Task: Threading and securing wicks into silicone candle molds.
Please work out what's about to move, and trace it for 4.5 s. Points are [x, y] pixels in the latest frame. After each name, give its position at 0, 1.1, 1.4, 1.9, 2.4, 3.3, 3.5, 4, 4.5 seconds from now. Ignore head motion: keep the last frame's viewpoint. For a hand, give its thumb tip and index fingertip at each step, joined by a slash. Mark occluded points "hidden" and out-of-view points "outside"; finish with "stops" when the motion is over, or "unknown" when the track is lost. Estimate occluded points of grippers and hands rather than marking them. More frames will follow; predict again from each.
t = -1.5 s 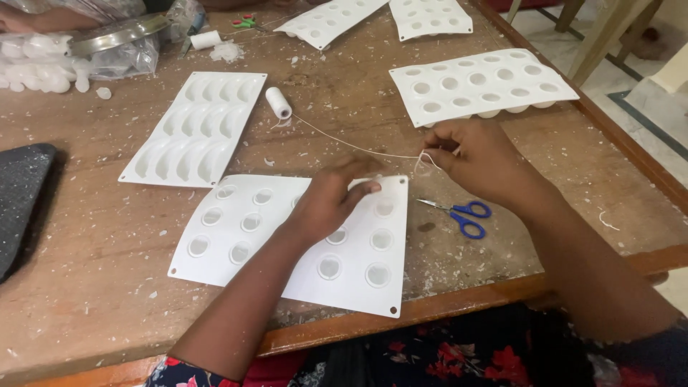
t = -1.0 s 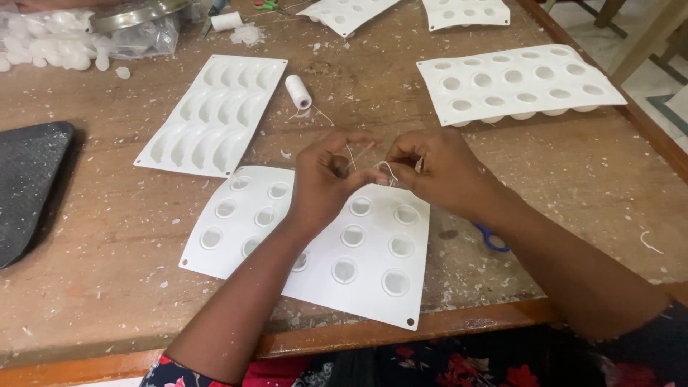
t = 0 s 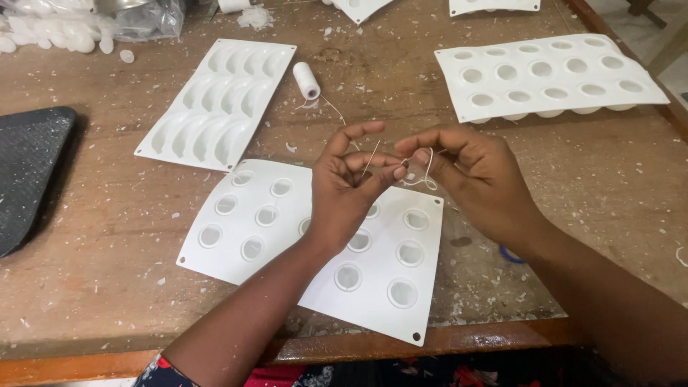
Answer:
long metal needle: [371, 159] [382, 163] [384, 167] hidden hidden hidden hidden [395, 169] [395, 199]
white wick thread: [414, 175] [383, 149] [380, 144] [379, 142] [377, 139] [381, 144] [382, 146] [374, 137] [380, 144]
left hand: [399, 170]/[382, 128] [402, 168]/[388, 135] [405, 173]/[404, 162] [402, 174]/[407, 166] [394, 165]/[397, 172] [365, 157]/[342, 146] [369, 154]/[344, 134] [392, 177]/[398, 162] [403, 174]/[408, 170]
right hand: [423, 159]/[404, 149] [412, 159]/[408, 160] [413, 165]/[414, 171] [409, 170]/[402, 185] [407, 168]/[397, 184] [387, 202]/[382, 201] [393, 200]/[389, 198] [411, 176]/[408, 177] [425, 155]/[425, 155]

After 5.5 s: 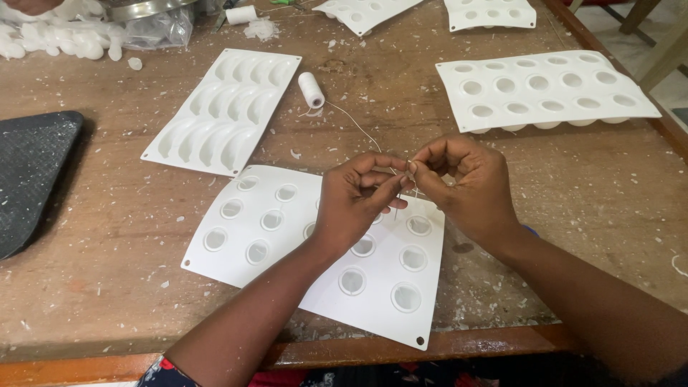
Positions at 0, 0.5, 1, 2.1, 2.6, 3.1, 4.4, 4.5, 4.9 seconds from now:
long metal needle: [398, 198] [398, 197] [398, 197] [397, 196] [396, 196] [395, 196] [400, 206] [400, 205] [401, 215]
white wick thread: [377, 147] [378, 147] [377, 146] [378, 146] [377, 146] [378, 146] [369, 136] [372, 138] [374, 140]
left hand: [400, 178]/[405, 166] [401, 179]/[405, 167] [402, 180]/[407, 166] [402, 179]/[405, 166] [405, 179]/[406, 169] [404, 179]/[406, 172] [389, 169]/[380, 163] [393, 171]/[386, 162] [400, 177]/[395, 162]
right hand: [415, 166]/[416, 164] [415, 165]/[417, 163] [415, 167]/[417, 164] [415, 163]/[412, 161] [416, 162]/[412, 161] [416, 163]/[411, 161] [407, 179]/[404, 182] stops

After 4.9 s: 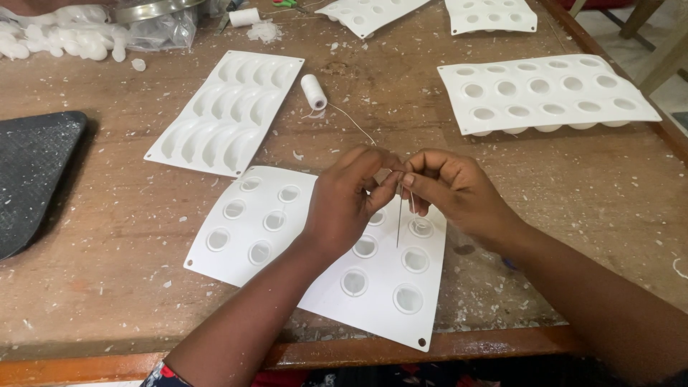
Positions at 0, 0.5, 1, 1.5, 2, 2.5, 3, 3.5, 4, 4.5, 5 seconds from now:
white silicone mold with round cavities: [318, 248] [318, 248] [318, 248] [318, 248] [322, 249] [328, 248] [317, 259] [320, 264] stops
long metal needle: [400, 216] [415, 229] [407, 196] [431, 121] [431, 135] [432, 147] [433, 157] [389, 199] [388, 206] [389, 209] [386, 216]
white wick thread: [373, 142] [371, 138] [373, 141] [375, 144] [406, 189] [413, 148] [376, 145] [380, 151] stops
left hand: [399, 179]/[393, 164] [388, 168]/[382, 159] [379, 163]/[372, 158] [398, 185]/[394, 175] [374, 238]/[382, 192] [365, 228]/[392, 189] [360, 244]/[380, 227] [351, 279]/[366, 262] stops
right hand: [408, 177]/[402, 183] [401, 190]/[399, 178] [411, 191]/[399, 185] [434, 158]/[424, 169] [467, 122]/[455, 123] [485, 114]/[475, 106] [420, 154]/[412, 150] [427, 166]/[409, 176] [416, 172]/[402, 186] [410, 176]/[399, 188] [399, 195]/[399, 199]

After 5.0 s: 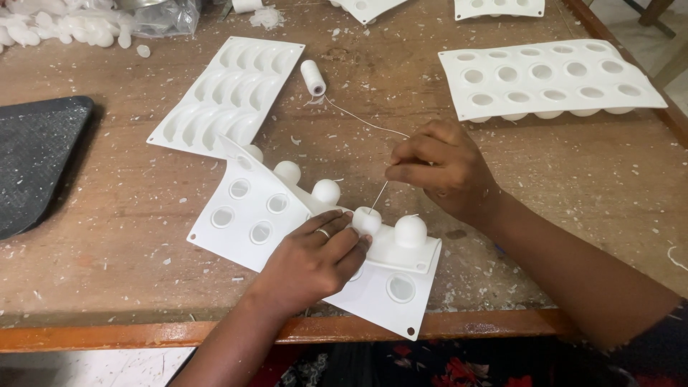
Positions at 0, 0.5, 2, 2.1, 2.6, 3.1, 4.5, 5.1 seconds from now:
white silicone mold with round cavities: [316, 236] [317, 236] [324, 218] stops
long metal needle: [381, 192] [378, 199] hidden hidden hidden [485, 93] hidden hidden
left hand: [347, 254]/[361, 241] [340, 252]/[361, 234] [373, 184]/[386, 163] [373, 185]/[385, 162] [377, 196]/[384, 167] [381, 194]/[384, 162] [373, 197]/[365, 175] [373, 199]/[366, 175]
right hand: [394, 172]/[394, 176] [392, 187]/[389, 189] [380, 215]/[369, 213] [380, 211]/[370, 208] [383, 191]/[381, 196] [499, 80]/[492, 93] [400, 204]/[378, 192] [402, 182]/[402, 181]

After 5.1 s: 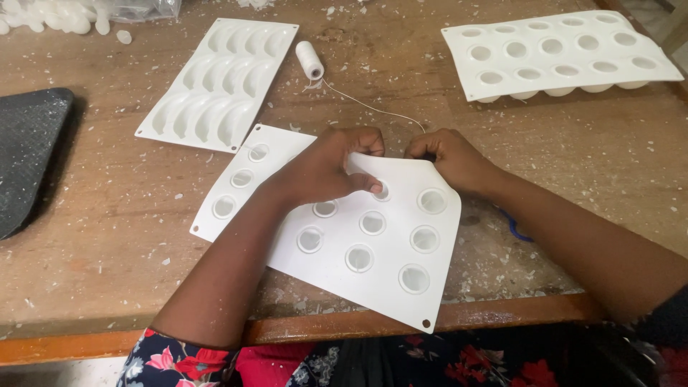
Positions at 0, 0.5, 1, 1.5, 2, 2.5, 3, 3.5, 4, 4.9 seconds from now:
blue-handled scissors: [511, 223] [511, 223] [511, 223] [511, 223] [515, 216] [509, 226] [543, 201] [526, 220] [523, 237] [452, 252]
left hand: [380, 194]/[372, 168] [382, 195]/[374, 168] [382, 195]/[375, 168] [378, 192]/[389, 161] [367, 202]/[387, 182] [345, 247]/[388, 230] [352, 251]/[395, 227] [381, 263]/[400, 230] [380, 269]/[392, 211] [379, 270]/[409, 252]
right hand: [408, 173]/[408, 172] [411, 176]/[413, 171] [411, 176]/[415, 170] [463, 135]/[458, 136] [508, 221]/[517, 203] [522, 234]/[524, 214] [537, 213]/[521, 213] [571, 201]/[502, 253] [529, 247]/[471, 249] [467, 224]/[459, 262]

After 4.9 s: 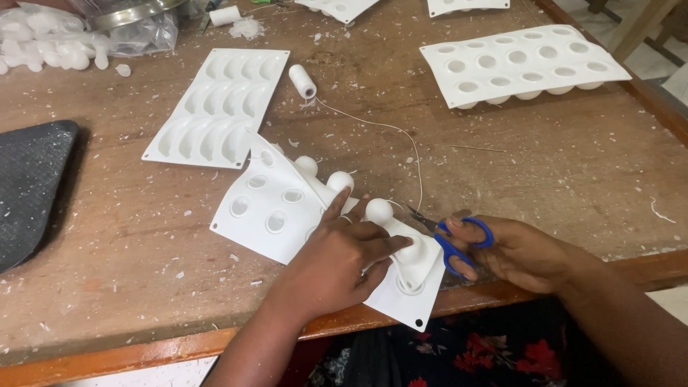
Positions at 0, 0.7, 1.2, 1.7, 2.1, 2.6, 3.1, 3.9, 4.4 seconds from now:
white silicone mold with round cavities: [327, 226] [325, 223] [323, 223] [323, 223] [324, 224] [324, 222] [341, 223] [356, 183] [369, 158]
blue-handled scissors: [447, 235] [437, 236] [434, 234] [434, 234] [448, 225] [491, 196] [499, 204] stops
left hand: [381, 264]/[407, 245] [377, 269]/[408, 245] [375, 268]/[407, 242] [374, 268]/[406, 241] [372, 268]/[406, 240] [368, 239]/[392, 198] [346, 217]/[329, 159] [278, 145]/[244, 132] [253, 115]/[253, 120]
right hand: [456, 216]/[452, 252] [446, 216]/[444, 250] [444, 218]/[445, 254] [446, 216]/[443, 252] [453, 219]/[468, 252] [503, 207]/[505, 205] [436, 129]/[426, 161] [432, 131]/[428, 122] [448, 106]/[447, 99]

